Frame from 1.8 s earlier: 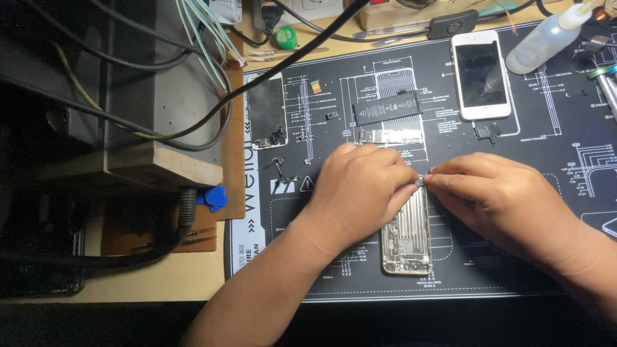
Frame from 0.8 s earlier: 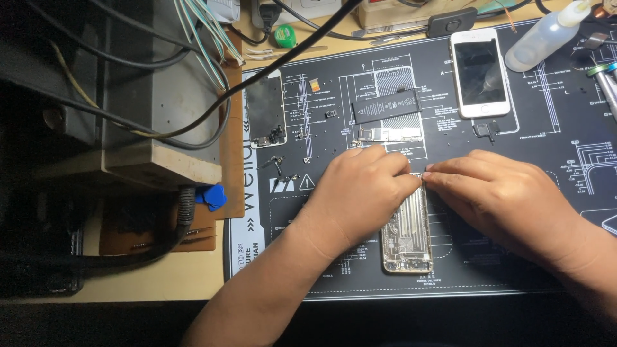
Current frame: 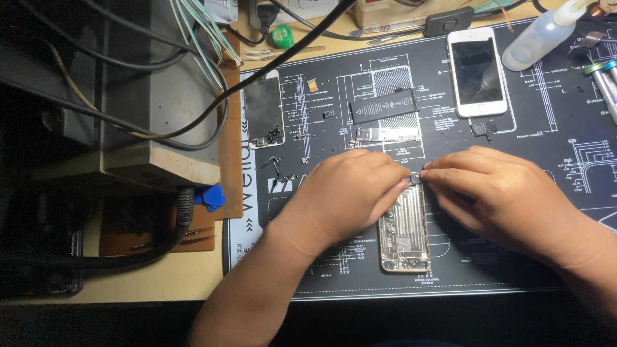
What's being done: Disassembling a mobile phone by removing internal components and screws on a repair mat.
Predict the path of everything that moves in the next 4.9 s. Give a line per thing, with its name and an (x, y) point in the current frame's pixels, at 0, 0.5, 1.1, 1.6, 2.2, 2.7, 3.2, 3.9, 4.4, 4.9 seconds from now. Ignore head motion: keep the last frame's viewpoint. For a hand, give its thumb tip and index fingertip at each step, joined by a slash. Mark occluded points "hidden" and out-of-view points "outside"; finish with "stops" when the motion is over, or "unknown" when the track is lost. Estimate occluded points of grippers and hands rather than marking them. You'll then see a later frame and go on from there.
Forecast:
black charging port flex cable assembly: (414, 179) (406, 180) (378, 167) (362, 175) (362, 175) (362, 175) (362, 175) (370, 132) (335, 105) (341, 106)
left hand: (405, 184)/(398, 182) (394, 191)/(379, 192) (362, 180)/(360, 176) (298, 134)/(301, 122) (318, 147)/(320, 148) (287, 126)/(291, 127) (301, 137)/(306, 133) (352, 149)/(353, 151) (316, 125)/(308, 124) (328, 127)/(320, 131)
right hand: (433, 188)/(423, 177) (427, 198)/(424, 177) (421, 209)/(419, 168) (423, 205)/(422, 170) (422, 206)/(421, 171) (491, 138)/(505, 167) (542, 111)/(553, 143) (476, 151)/(492, 178) (417, 231)/(415, 154) (423, 197)/(417, 164)

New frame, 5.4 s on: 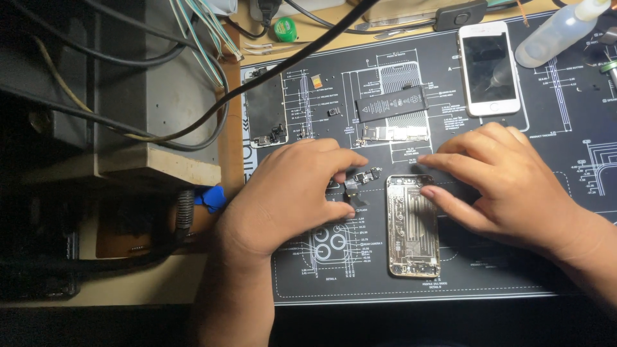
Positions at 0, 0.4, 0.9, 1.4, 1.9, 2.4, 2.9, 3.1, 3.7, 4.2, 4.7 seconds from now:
silver phone logic board: (395, 133) (395, 133) (391, 135) (390, 130) (397, 128) (410, 129) stops
left hand: (350, 213)/(365, 166) (355, 201)/(360, 173) (332, 152)/(334, 143) (322, 144)/(323, 132) (355, 142)/(350, 144) (349, 135)/(348, 142) (330, 137)/(341, 137) (341, 129)/(341, 136) (343, 134)/(341, 142) (341, 138)/(343, 144) (341, 139)/(335, 139)
right hand: (426, 193)/(422, 163) (419, 156)/(426, 139) (415, 149)/(416, 128) (409, 138)/(416, 128) (417, 135)/(421, 118) (462, 111)/(463, 101) (448, 122)/(448, 111) (452, 119)/(451, 110) (455, 114)/(456, 107) (451, 117)/(450, 108) (439, 123)/(442, 114)

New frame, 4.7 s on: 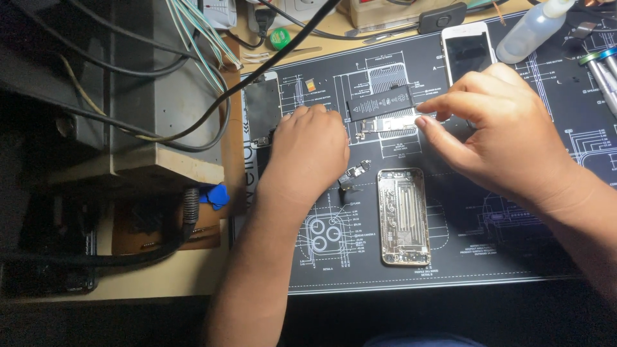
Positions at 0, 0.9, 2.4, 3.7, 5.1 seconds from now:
left hand: (336, 138)/(331, 138) (337, 138)/(338, 143) (398, 167)/(381, 140) (395, 167)/(394, 173) (398, 169)/(396, 175)
right hand: (422, 119)/(425, 110) (422, 122)/(423, 111) (402, 171)/(405, 158) (414, 183)/(429, 185) (426, 191)/(412, 182)

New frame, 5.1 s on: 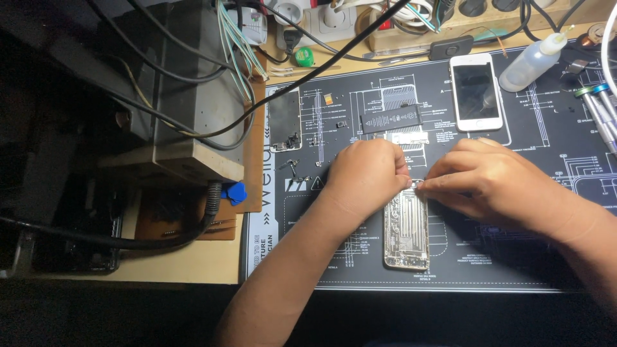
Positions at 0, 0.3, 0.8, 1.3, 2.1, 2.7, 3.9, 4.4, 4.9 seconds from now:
black charging port flex cable assembly: hidden hidden hidden hidden hidden (363, 181) (406, 185) stops
left hand: (404, 179)/(402, 184) (404, 177)/(402, 181) (405, 177)/(401, 183) (405, 178)/(401, 182) (406, 178)/(402, 184) (356, 157)/(354, 162) (393, 190)/(392, 193) (387, 192)/(387, 200) (389, 188)/(385, 200)
right hand: (428, 199)/(416, 191) (429, 201)/(416, 192) (430, 199)/(417, 193) (431, 201)/(418, 192) (431, 201)/(418, 192) (451, 190)/(430, 179) (440, 191)/(424, 173) (433, 200)/(422, 179) (435, 193)/(423, 180)

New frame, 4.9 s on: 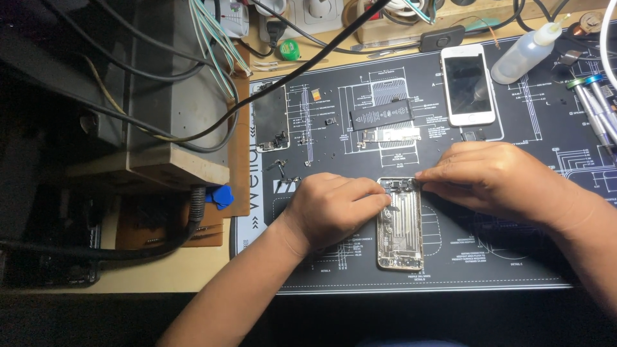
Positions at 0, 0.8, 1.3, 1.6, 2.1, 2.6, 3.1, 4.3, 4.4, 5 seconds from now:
left hand: (383, 190)/(378, 202) (380, 184)/(379, 201) (376, 182)/(376, 201) (380, 184)/(379, 200) (384, 191)/(388, 197) (385, 197)/(388, 185) (383, 184)/(382, 179) (397, 174)/(398, 183) (391, 172)/(396, 183) (386, 175)/(391, 185)
right hand: (430, 193)/(417, 179) (428, 194)/(418, 182) (429, 199)/(410, 186) (427, 198)/(412, 187) (424, 199)/(410, 182) (425, 199)/(413, 182) (426, 198)/(411, 184) (427, 196)/(411, 183) (428, 195)/(410, 183) (428, 199)/(407, 188)

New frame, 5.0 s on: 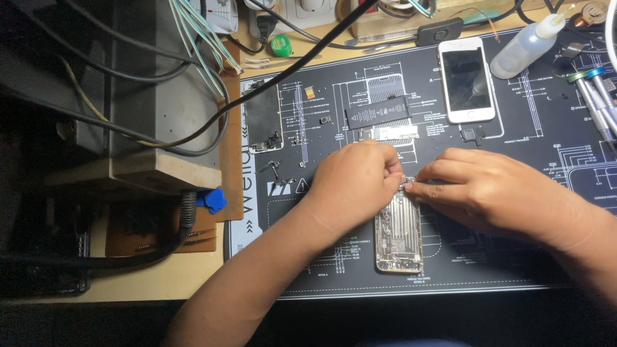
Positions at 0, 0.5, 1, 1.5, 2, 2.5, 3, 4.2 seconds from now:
left hand: (384, 175)/(389, 186) (395, 180)/(398, 178) stops
right hand: (428, 201)/(405, 189) (425, 200)/(404, 188) (423, 200)/(405, 188) (416, 200)/(408, 187) (424, 202)/(408, 184) (421, 203)/(412, 187) (436, 200)/(413, 188) (440, 194)/(410, 180)

